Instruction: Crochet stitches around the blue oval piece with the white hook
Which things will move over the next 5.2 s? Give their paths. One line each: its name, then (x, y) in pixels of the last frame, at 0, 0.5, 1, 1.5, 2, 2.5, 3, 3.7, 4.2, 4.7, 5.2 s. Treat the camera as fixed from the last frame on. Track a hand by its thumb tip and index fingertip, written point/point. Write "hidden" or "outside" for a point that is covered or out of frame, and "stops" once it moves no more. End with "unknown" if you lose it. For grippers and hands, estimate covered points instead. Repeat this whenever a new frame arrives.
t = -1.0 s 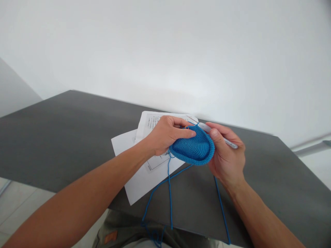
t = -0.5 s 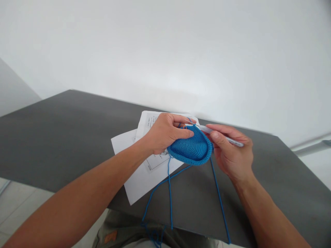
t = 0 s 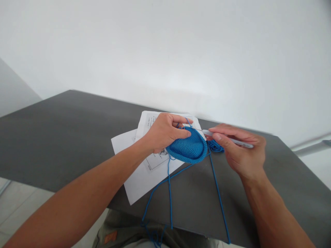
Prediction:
blue oval crochet piece: (188, 146) (186, 145) (187, 142) (188, 138) (188, 138) (189, 139) (189, 140) (189, 137) (192, 140) (191, 141) (188, 140)
white crochet hook: (224, 138) (223, 139) (220, 139) (215, 140) (219, 139) (222, 138) (220, 141) (216, 141) (213, 140) (218, 139) (211, 142)
left hand: (192, 135)/(194, 124) (189, 135)/(193, 124) (190, 130)/(192, 119) (187, 127)/(191, 117) (192, 127)/(193, 115) (194, 128)/(195, 116) (193, 128)/(194, 116) (189, 125)/(193, 114) (194, 127)/(198, 115) (200, 128)/(197, 108) (200, 123)/(195, 110)
right hand: (211, 135)/(213, 129) (210, 137)/(209, 133) (208, 136)/(207, 131) (203, 138)/(201, 131) (208, 134)/(208, 130) (213, 130)/(214, 128) (208, 137)/(208, 133) (203, 139)/(200, 132) (201, 136)/(200, 129) (208, 133)/(210, 130) (200, 140)/(199, 131)

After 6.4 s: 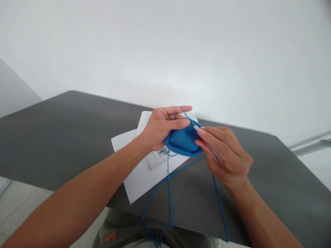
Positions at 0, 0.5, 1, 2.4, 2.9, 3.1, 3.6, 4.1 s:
blue oval crochet piece: (184, 139) (180, 137) (176, 136) (183, 139) (184, 139) (185, 138) (181, 137) (178, 137)
white crochet hook: (206, 141) (203, 142) (203, 143) (204, 140) (211, 140) (210, 139) (201, 141) (212, 137)
left hand: (195, 124)/(193, 109) (190, 124)/(188, 110) (183, 126)/(186, 116) (193, 124)/(190, 110) (195, 126)/(195, 112) (194, 125)/(192, 109) (196, 121)/(194, 113) (191, 123)/(191, 116)
right hand: (197, 142)/(195, 132) (199, 142)/(193, 134) (199, 145)/(191, 138) (195, 135)/(195, 127) (198, 139)/(198, 130) (198, 136)/(199, 127) (193, 140)/(192, 128) (200, 138)/(202, 128)

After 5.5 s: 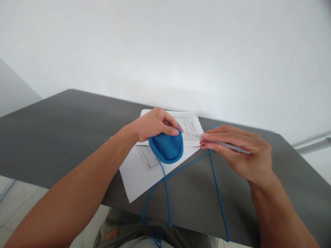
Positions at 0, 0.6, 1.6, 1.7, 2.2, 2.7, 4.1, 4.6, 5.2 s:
blue oval crochet piece: (167, 145) (169, 147) (189, 143) (189, 144) (187, 144) (186, 144) (186, 141) (185, 135) (185, 136)
white crochet hook: (220, 143) (223, 136) (214, 132) (214, 132) (217, 135) (221, 137) (217, 137) (208, 139) (218, 136)
left hand: (180, 135)/(182, 133) (183, 135)/(183, 132) (195, 130)/(194, 127) (195, 131)/(194, 125) (193, 132)/(194, 121) (191, 133)/(192, 121) (187, 128)/(189, 116) (183, 122)/(187, 113) (189, 123)/(190, 112)
right hand: (204, 146)/(201, 138) (219, 131)/(213, 130) (208, 127)/(209, 122) (208, 128)/(208, 122) (207, 132)/(208, 126) (209, 134)/(209, 130) (204, 137)/(204, 130) (198, 138)/(193, 131) (210, 128)/(210, 126)

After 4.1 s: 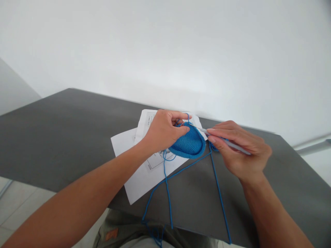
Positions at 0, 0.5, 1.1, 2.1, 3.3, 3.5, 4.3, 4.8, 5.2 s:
white crochet hook: (221, 139) (211, 141) (222, 138) (221, 141) (215, 142) (210, 142) (214, 138) (209, 142) (211, 145)
left hand: (190, 129)/(191, 117) (185, 123)/(189, 114) (192, 124)/(192, 113) (192, 128)/(193, 116) (189, 124)/(191, 113) (189, 123)/(191, 113) (195, 126)/(192, 103) (202, 123)/(194, 106) (202, 123)/(198, 106)
right hand: (207, 139)/(208, 132) (200, 140)/(196, 133) (213, 129)/(213, 127) (208, 138)/(209, 132) (203, 139)/(201, 134) (201, 139)/(197, 134) (202, 135)/(202, 129) (201, 139)/(198, 132) (201, 142)/(199, 135)

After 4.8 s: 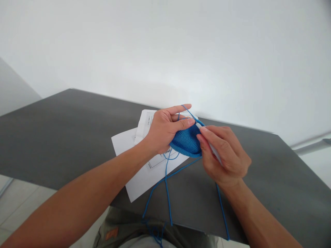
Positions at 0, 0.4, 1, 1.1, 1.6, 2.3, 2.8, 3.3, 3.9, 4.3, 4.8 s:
blue oval crochet piece: (187, 140) (186, 141) (181, 136) (180, 135) (177, 137) (174, 136) (174, 139) (173, 138) (178, 139) (184, 139) (183, 138)
white crochet hook: (207, 141) (209, 143) (206, 140) (206, 141) (215, 145) (210, 145) (219, 143) (216, 145) (219, 134) (211, 138) (206, 143)
left hand: (200, 122)/(193, 107) (200, 123)/(196, 107) (190, 123)/(186, 105) (189, 123)/(186, 105) (187, 127)/(189, 110) (185, 128)/(188, 112) (185, 130)/(191, 116) (184, 130)/(190, 115) (188, 130)/(193, 114) (195, 125)/(191, 109) (199, 125)/(198, 109)
right hand: (199, 138)/(196, 131) (200, 141)/(197, 134) (204, 143)/(194, 138) (204, 144)/(194, 139) (204, 143)/(199, 139) (202, 143)/(196, 139) (205, 141)/(203, 136) (204, 144)/(199, 138) (213, 129)/(210, 128) (202, 130)/(203, 125) (196, 141)/(200, 129)

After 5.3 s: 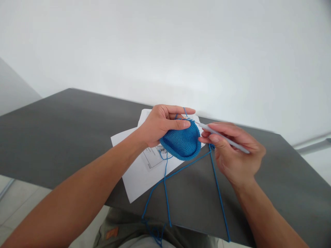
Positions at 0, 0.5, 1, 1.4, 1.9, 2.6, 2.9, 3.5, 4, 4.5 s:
blue oval crochet piece: (182, 141) (175, 144) (169, 144) (167, 146) (167, 148) (185, 145) (186, 145) (187, 146) (184, 147) (184, 144)
white crochet hook: (220, 136) (223, 137) (221, 141) (224, 141) (229, 141) (216, 132) (217, 131) (223, 133) (227, 136) (227, 137)
left hand: (195, 127)/(196, 113) (190, 131)/(193, 119) (184, 134)/(188, 125) (182, 135)/(187, 127) (184, 138)/(185, 132) (196, 132)/(192, 127) (194, 131)/(192, 126) (195, 132)/(197, 120) (192, 134)/(195, 120) (192, 131)/(194, 115)
right hand: (208, 135)/(212, 127) (211, 137)/(215, 129) (206, 142)/(205, 135) (208, 142)/(209, 134) (213, 142)/(215, 134) (211, 126)/(208, 125) (212, 124)/(210, 123) (216, 129)/(215, 125) (217, 134)/(218, 128) (214, 136)/(216, 129)

